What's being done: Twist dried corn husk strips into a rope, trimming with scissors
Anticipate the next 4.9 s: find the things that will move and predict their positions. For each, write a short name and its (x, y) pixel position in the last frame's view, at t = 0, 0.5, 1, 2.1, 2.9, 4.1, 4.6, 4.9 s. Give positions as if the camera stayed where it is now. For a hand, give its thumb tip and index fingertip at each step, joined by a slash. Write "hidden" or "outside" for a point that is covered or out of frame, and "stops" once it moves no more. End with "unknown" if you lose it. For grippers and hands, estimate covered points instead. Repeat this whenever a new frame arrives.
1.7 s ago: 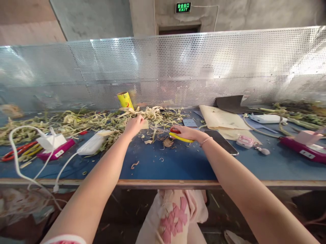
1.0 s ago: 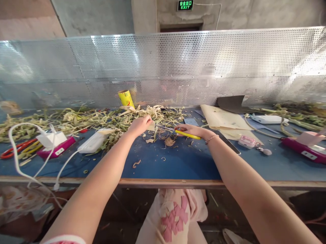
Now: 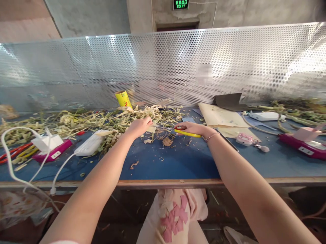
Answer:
left hand: (151, 123)/(150, 124) (151, 122)/(150, 124) (150, 122)/(149, 124) (147, 119)/(145, 120) (151, 121)/(149, 122) (147, 118)/(145, 119) stops

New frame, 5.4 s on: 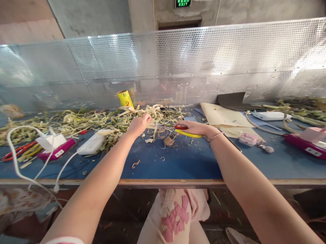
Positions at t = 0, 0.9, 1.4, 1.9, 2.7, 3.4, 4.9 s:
scissors with yellow and red handles: (178, 129) (178, 129) (179, 126) (173, 134) (176, 137) stops
pale tapered corn husk strip: (152, 124) (152, 125) (147, 120) (147, 113) (165, 120) (165, 123) (165, 125)
left hand: (150, 119)/(149, 120) (150, 120)/(149, 120) (144, 115)/(144, 116) (147, 112)/(148, 108) (163, 119)/(163, 112) (167, 120)/(162, 116) (161, 119)/(156, 116)
right hand: (177, 132)/(173, 129) (178, 132)/(174, 128) (177, 128)/(176, 125) (173, 133)/(170, 129) (168, 114)/(170, 118) (166, 118)/(168, 122) (167, 120)/(168, 122)

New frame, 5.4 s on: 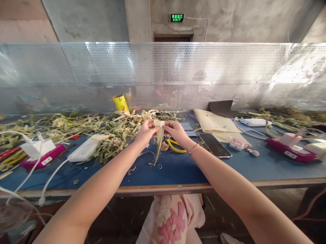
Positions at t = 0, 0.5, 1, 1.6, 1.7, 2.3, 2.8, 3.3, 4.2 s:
scissors with yellow and red handles: (172, 142) (172, 142) (171, 141) (173, 133) (173, 131) (175, 128) (174, 129) (174, 128) hidden
pale tapered corn husk strip: (160, 131) (160, 132) (147, 123) (143, 121) (143, 122) (140, 120) (143, 128) (144, 127) (149, 127)
left hand: (161, 127)/(155, 122) (160, 127)/(154, 123) (147, 121)/(140, 117) (146, 120)/(141, 116) (146, 120)/(141, 117) (144, 122)/(140, 117) (148, 122)/(144, 119) (147, 124)/(143, 118) (152, 130)/(151, 120)
right hand: (162, 127)/(163, 127) (162, 128)/(162, 130) (174, 144)/(175, 142) (176, 134)/(177, 136) (174, 133)/(176, 133) (171, 133)/(178, 128) (172, 134)/(178, 130) (170, 133)/(176, 127) unknown

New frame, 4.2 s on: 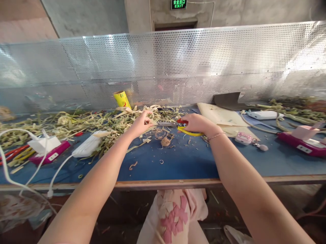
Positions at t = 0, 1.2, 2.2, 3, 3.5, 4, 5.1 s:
scissors with yellow and red handles: hidden (181, 128) (181, 124) (170, 136) stops
pale tapered corn husk strip: (150, 123) (155, 128) (148, 118) (162, 130) (162, 130) (161, 126) (161, 125)
left hand: (153, 125)/(152, 115) (155, 129)/(158, 119) (148, 120)/(148, 111) (161, 124)/(156, 118) (163, 124)/(155, 119) (158, 120)/(150, 118) (162, 122)/(151, 117)

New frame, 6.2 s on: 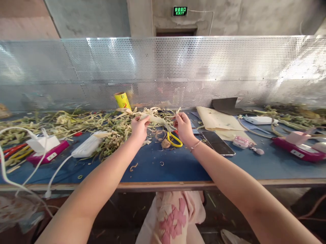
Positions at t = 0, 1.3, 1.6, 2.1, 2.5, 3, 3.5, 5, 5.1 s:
pale tapered corn husk strip: (155, 120) (153, 120) (157, 121) (163, 126) stops
left hand: (148, 116)/(140, 116) (155, 121)/(143, 113) (161, 126)/(152, 116) (161, 124)/(153, 118) (161, 123)/(154, 118) (163, 126)/(155, 120) (165, 127)/(155, 120) (159, 121)/(151, 120) (160, 121)/(152, 119)
right hand: (177, 114)/(177, 118) (169, 123)/(165, 123) (163, 128)/(164, 127) (163, 126)/(165, 126) (164, 124)/(168, 125) (165, 125)/(167, 125) (165, 124)/(169, 124) (163, 123)/(168, 126) (163, 123)/(166, 125)

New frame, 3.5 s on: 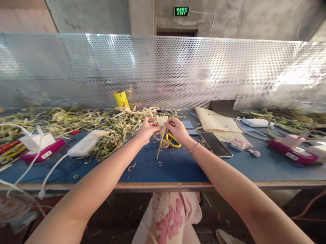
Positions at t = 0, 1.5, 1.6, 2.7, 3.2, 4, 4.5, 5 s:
pale tapered corn husk strip: (162, 127) (162, 128) (162, 128) (162, 124) (162, 129) (162, 128) (165, 123) (167, 122)
left hand: (164, 127)/(154, 120) (158, 122)/(150, 120) (159, 121)/(151, 119) (162, 127)/(156, 119) (161, 123)/(153, 120) (161, 123)/(153, 119) (156, 119)/(146, 118) (161, 121)/(151, 118)
right hand: (163, 124)/(167, 125) (162, 123)/(166, 126) (162, 123)/(164, 125) (163, 124)/(167, 127) (164, 123)/(166, 127) (166, 121)/(168, 125) (170, 117)/(171, 122) (169, 117)/(171, 118)

